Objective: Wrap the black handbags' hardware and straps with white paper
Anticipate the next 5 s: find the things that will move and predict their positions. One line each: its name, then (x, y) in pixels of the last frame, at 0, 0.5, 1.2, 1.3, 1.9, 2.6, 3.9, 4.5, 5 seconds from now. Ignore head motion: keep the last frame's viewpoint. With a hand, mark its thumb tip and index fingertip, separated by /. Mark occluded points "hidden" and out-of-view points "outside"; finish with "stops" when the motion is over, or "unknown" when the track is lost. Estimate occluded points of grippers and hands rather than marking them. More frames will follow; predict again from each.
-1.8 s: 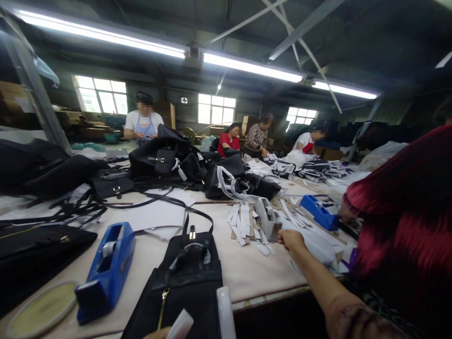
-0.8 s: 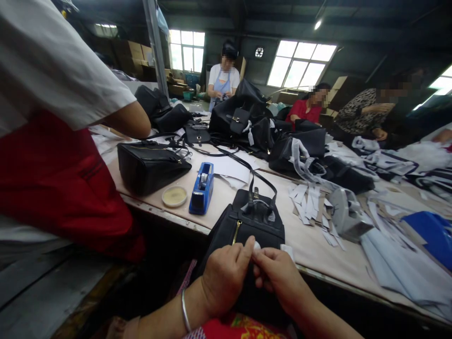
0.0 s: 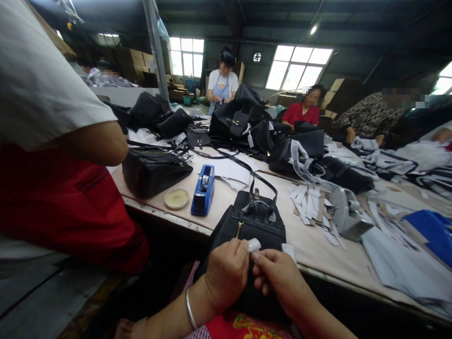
white wrapping paper: (253, 246) (252, 244) (245, 243) (244, 243) (237, 247) (240, 256) (231, 253) (226, 262) (232, 252)
left hand: (246, 254)/(249, 250) (244, 252)/(248, 248) (241, 251)/(247, 253) (241, 252)/(247, 253) (239, 243)/(246, 243) (227, 265)/(230, 277) (218, 272)/(222, 273) (218, 272)/(221, 274) (221, 270)/(224, 273)
right hand: (249, 254)/(253, 267) (251, 251)/(252, 258) (244, 245)/(248, 254) (244, 245)/(249, 254) (243, 242)/(247, 251) (249, 244)/(249, 253) (199, 189)/(200, 194) (194, 208)/(192, 212) (209, 215)/(210, 225)

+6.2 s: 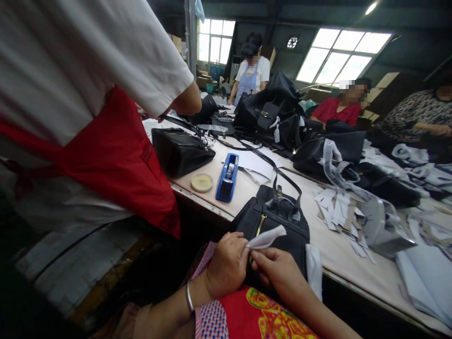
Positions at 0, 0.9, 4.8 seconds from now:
left hand: (246, 248)/(251, 248) (248, 246)/(253, 246) outside
right hand: (252, 251)/(254, 268) (261, 249)/(260, 258) unknown

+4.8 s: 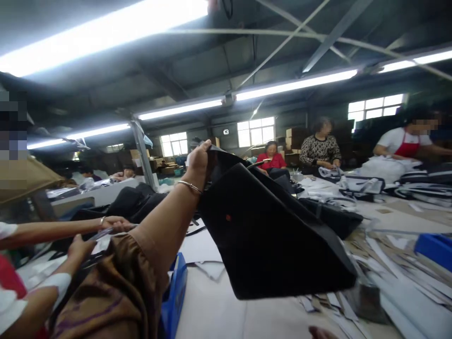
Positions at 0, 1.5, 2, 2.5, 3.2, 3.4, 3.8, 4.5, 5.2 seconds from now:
black handbag with gold zipper: (272, 235) outside outside (238, 324) outside stops
white wrapping paper: hidden hidden hidden hidden (200, 271) (203, 295) outside outside outside
left hand: (209, 141)/(207, 146) outside/(206, 326) outside outside (181, 336)/outside outside outside outside/(189, 335) outside

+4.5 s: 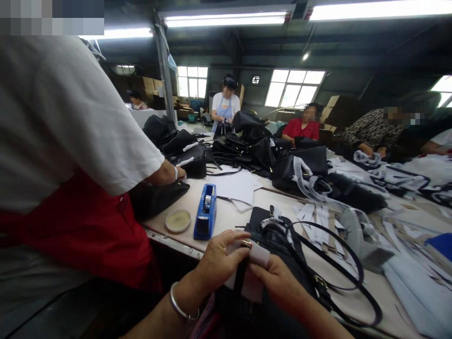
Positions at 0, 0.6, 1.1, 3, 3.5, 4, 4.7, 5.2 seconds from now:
white wrapping paper: (253, 268) (254, 271) (254, 270) hidden hidden hidden (274, 272) (260, 282)
left hand: (246, 251)/(250, 233) (241, 247)/(257, 252) (257, 252)/(262, 263) unknown
right hand: (246, 267)/(238, 262) (245, 265)/(241, 257) (258, 281)/(250, 275) (383, 225)/(382, 228) (388, 255)/(387, 261) (295, 269)/(297, 286) (277, 285)/(273, 280) (272, 267)/(272, 279)

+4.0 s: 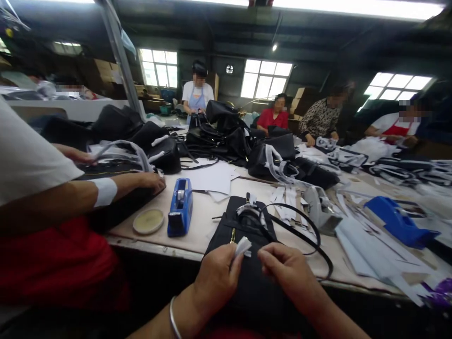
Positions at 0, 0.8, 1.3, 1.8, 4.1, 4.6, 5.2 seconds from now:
white wrapping paper: hidden (247, 254) (232, 268) (236, 272) (237, 247) (246, 253) (244, 256)
right hand: (263, 248)/(265, 263) (248, 267)/(245, 263) (243, 251)/(244, 262) (243, 255)/(242, 258) (338, 224)/(338, 232) (228, 265)/(232, 282) (231, 272)/(231, 284)

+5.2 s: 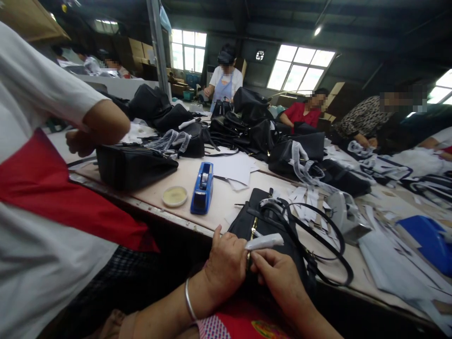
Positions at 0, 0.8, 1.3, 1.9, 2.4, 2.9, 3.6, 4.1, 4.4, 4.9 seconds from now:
white wrapping paper: (263, 242) (251, 234) (243, 237) stops
white wrapping paper: hidden hidden hidden (234, 181) (255, 179) (274, 243) (300, 258) (323, 277) (327, 281) (329, 281)
left hand: (244, 250)/(247, 253) (251, 244)/(249, 256) (244, 232)/(243, 254) (237, 233)/(228, 252) (240, 238)/(241, 228) (269, 238)/(269, 234) (297, 255)/(296, 251) (322, 249)/(328, 274) (344, 266)/(340, 279) (345, 278)/(341, 273)
right hand: (252, 253)/(249, 263) (259, 244)/(254, 244) (256, 209)/(253, 214) (236, 188)/(235, 190) (274, 179)/(272, 183) (331, 286)/(325, 280) (330, 286)/(321, 289) (331, 281)/(316, 277) (340, 268)/(323, 263) (334, 258)/(333, 274)

